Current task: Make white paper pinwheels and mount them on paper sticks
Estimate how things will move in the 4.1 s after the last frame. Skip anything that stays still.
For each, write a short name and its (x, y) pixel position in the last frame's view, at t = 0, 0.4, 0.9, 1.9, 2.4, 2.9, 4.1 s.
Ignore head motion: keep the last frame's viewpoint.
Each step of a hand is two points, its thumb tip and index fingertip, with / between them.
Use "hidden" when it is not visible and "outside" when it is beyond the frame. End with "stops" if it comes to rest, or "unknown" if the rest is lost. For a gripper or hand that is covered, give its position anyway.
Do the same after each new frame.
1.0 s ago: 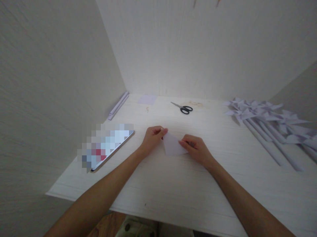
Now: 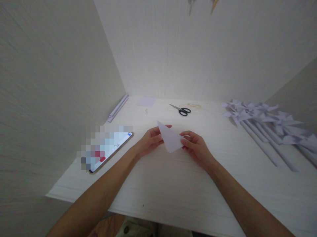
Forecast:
left hand: (163, 136)/(170, 126) (164, 133)/(169, 129) (165, 131)/(168, 131) (168, 136)/(170, 131) (167, 132)/(170, 133) (164, 131)/(163, 131) (174, 139)/(172, 147)
right hand: (180, 140)/(180, 137) (179, 142)/(178, 137) (173, 148)/(172, 137) (183, 138)/(186, 147) (185, 134)/(181, 139) (184, 136)/(188, 131) (177, 143)/(174, 127)

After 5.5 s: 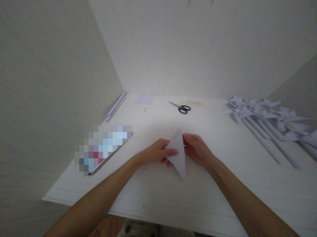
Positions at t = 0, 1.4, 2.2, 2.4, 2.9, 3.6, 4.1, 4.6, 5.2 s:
white paper square: (177, 152) (179, 161) (179, 161) (179, 160) (180, 161) (171, 149) (162, 155) (176, 124) (175, 125)
left hand: (179, 152)/(176, 158) (184, 154)/(177, 162) (183, 153)/(175, 163) (182, 151)/(179, 159) (182, 151)/(179, 159) (174, 141)/(168, 147) (170, 146)/(161, 150) (155, 122)/(159, 119) (157, 125)/(157, 126)
right hand: (183, 134)/(178, 142) (178, 138)/(178, 140) (180, 137)/(178, 140) (180, 136)/(179, 140) (181, 136)/(179, 139) (186, 133)/(187, 138) (180, 149)/(185, 155) (189, 131)/(189, 138) (190, 131)/(189, 138)

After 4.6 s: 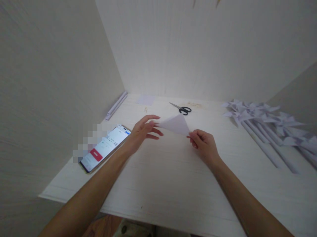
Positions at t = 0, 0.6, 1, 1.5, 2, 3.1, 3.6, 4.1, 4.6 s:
white paper square: (176, 125) (176, 126) (174, 127) (172, 129) (171, 133) (173, 142) (173, 142) (175, 144) (174, 149)
left hand: (156, 122)/(160, 119) (158, 126)/(157, 127) (158, 128)/(155, 130) (159, 132)/(156, 133) (156, 133)/(153, 131) (175, 174)/(178, 146) (177, 174)/(179, 146) (177, 175)/(181, 148) (173, 170)/(183, 147)
right hand: (189, 133)/(188, 140) (190, 133)/(189, 139) (191, 132)/(191, 140) (188, 134)/(187, 140) (185, 138)/(187, 146) (183, 135)/(182, 132) (180, 142)/(176, 140) (177, 136)/(177, 134) (176, 141)/(175, 138)

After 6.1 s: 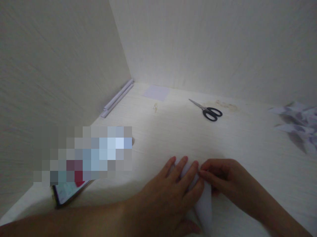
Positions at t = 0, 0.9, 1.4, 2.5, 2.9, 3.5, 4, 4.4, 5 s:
right hand: (198, 173)/(201, 183) (198, 174)/(201, 182) (203, 171)/(209, 182) outside outside outside outside/(204, 232) outside/(199, 227) outside/(201, 226)

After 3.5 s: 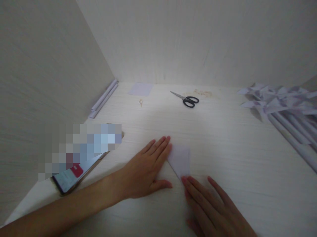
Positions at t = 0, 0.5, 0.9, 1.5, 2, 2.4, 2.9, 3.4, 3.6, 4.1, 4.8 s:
white paper square: (179, 159) (177, 157) (177, 157) (178, 158) (178, 159) (179, 148) (179, 136) stops
left hand: (171, 188)/(173, 149) (175, 203)/(174, 156) (176, 212)/(182, 166) (165, 183)/(168, 151) (179, 201)/(182, 166) (181, 176)/(185, 153) (178, 157)/(172, 135) (178, 162)/(181, 142) (175, 160)/(177, 141) (162, 157)/(157, 136) (170, 165)/(172, 141)
right hand: (190, 212)/(182, 194) (187, 211)/(185, 190) (178, 211)/(181, 187) (172, 210)/(182, 186) (175, 199)/(187, 175) (178, 187)/(178, 163) (178, 169)/(179, 149) (180, 168)/(181, 147) (181, 169)/(181, 149) (181, 169)/(181, 151) (162, 171)/(168, 144)

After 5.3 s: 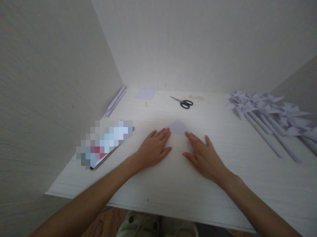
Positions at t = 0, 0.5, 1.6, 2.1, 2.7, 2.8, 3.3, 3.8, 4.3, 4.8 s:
white paper square: (177, 128) (180, 128) (178, 129) (182, 128) (183, 127) (184, 128) (183, 127) (179, 125) (180, 123) (176, 129)
right hand: (184, 152)/(186, 134) (188, 154)/(191, 134) (190, 151)/(191, 135) (192, 151)/(195, 134) (188, 150)/(188, 133) (193, 151)/(193, 134) (193, 132)/(192, 123) (186, 131)/(192, 119) (189, 125)/(197, 115) (185, 129)/(190, 118)

